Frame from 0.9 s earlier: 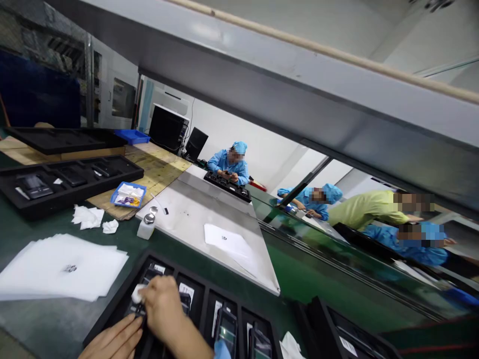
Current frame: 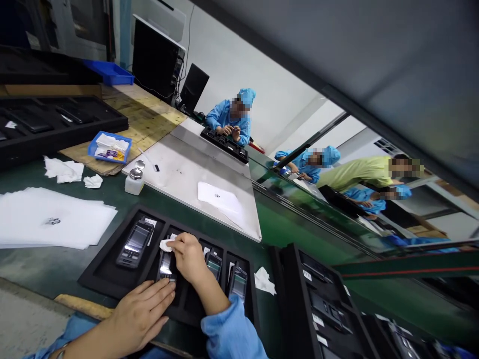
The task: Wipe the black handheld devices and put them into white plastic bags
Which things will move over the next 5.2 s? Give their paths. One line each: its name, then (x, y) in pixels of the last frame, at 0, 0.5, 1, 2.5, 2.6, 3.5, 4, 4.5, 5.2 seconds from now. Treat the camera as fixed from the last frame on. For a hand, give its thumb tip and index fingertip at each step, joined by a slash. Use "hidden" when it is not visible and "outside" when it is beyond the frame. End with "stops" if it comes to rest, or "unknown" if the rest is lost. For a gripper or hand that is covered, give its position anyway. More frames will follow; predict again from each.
white wiping cloth: (166, 245) (174, 260) (163, 273) (216, 286) (218, 272) (234, 276) (241, 275) (237, 282) (246, 268)
left hand: (164, 311)/(178, 296) (166, 311)/(177, 298) (162, 311)/(175, 298) (199, 322)/(215, 315) (200, 322)/(215, 315) (200, 321)/(217, 316) (228, 333)/(248, 322) (225, 328)/(249, 323) (223, 325)/(248, 322)
right hand: (176, 254)/(166, 254) (182, 263)/(171, 260) (172, 275)/(163, 273) (224, 288)/(213, 283) (225, 277)/(215, 273) (244, 283)/(234, 278) (249, 285)/(237, 277) (246, 287)/(235, 283) (255, 279)/(244, 270)

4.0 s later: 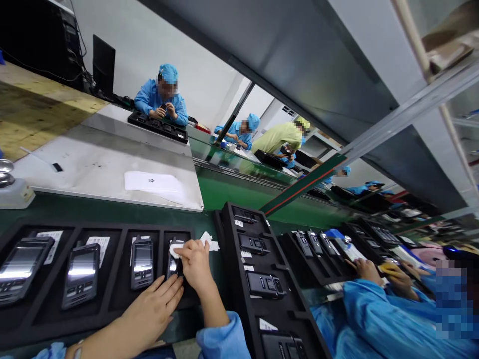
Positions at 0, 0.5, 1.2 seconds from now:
white wiping cloth: (175, 250) (170, 259) (180, 241)
right hand: (184, 256)/(171, 254) (181, 259)/(168, 260) (190, 248)/(178, 245)

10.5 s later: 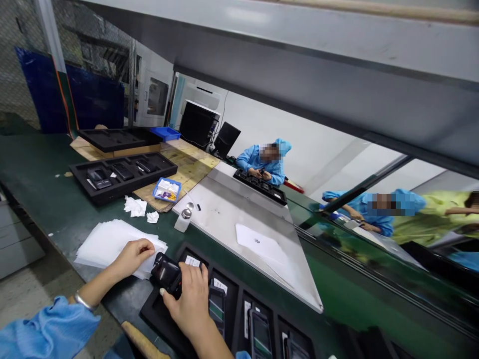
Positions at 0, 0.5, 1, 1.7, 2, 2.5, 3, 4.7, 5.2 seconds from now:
black handheld device: (168, 275) (175, 275) (174, 284) (186, 281) (177, 269) (178, 277) (167, 269) hidden hidden
white plastic bag: (122, 248) (123, 249) (125, 252) (178, 280) (176, 278) (176, 284) (177, 267) (193, 262) (193, 262)
left hand: (154, 251)/(152, 255) (163, 261)/(161, 267) (171, 261)/(166, 267) (174, 289)/(191, 255) (192, 282)/(185, 239) (193, 285)/(186, 245) (189, 275)/(181, 237) unknown
right hand: (167, 287)/(178, 263) (172, 289)/(183, 265) (173, 295)/(186, 269) (181, 303)/(195, 267) (197, 292)/(200, 267) (196, 282)/(191, 278) (207, 263)/(204, 263) (231, 345)/(236, 319) unknown

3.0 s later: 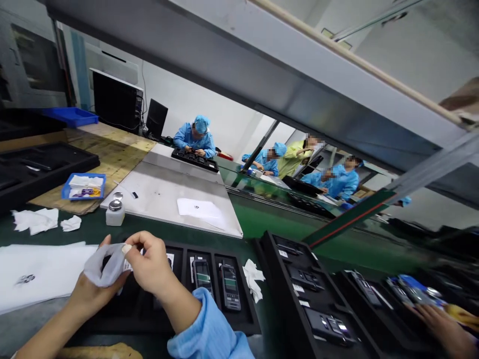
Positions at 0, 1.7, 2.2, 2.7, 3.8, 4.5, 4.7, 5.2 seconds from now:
black handheld device: hidden hidden hidden (161, 291) (115, 269) (118, 267) (120, 268) (109, 273)
white plastic bag: (106, 265) (130, 253) stops
white plastic bag: (30, 277) hidden (26, 284) (26, 286) (19, 286) stops
right hand: (128, 247)/(126, 248) (181, 299)/(182, 278) unknown

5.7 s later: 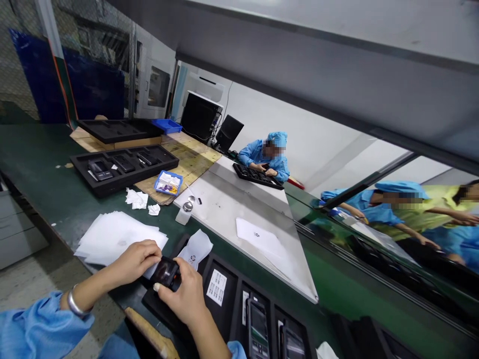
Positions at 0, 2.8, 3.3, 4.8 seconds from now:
black handheld device: (257, 327) (257, 327) (257, 327) outside
white plastic bag: (122, 242) (239, 300) (218, 280) (223, 283)
white barcode label: (216, 286) (238, 298) hidden hidden
right hand: (162, 283)/(174, 259) (262, 292)/(255, 288) outside outside/(280, 354)

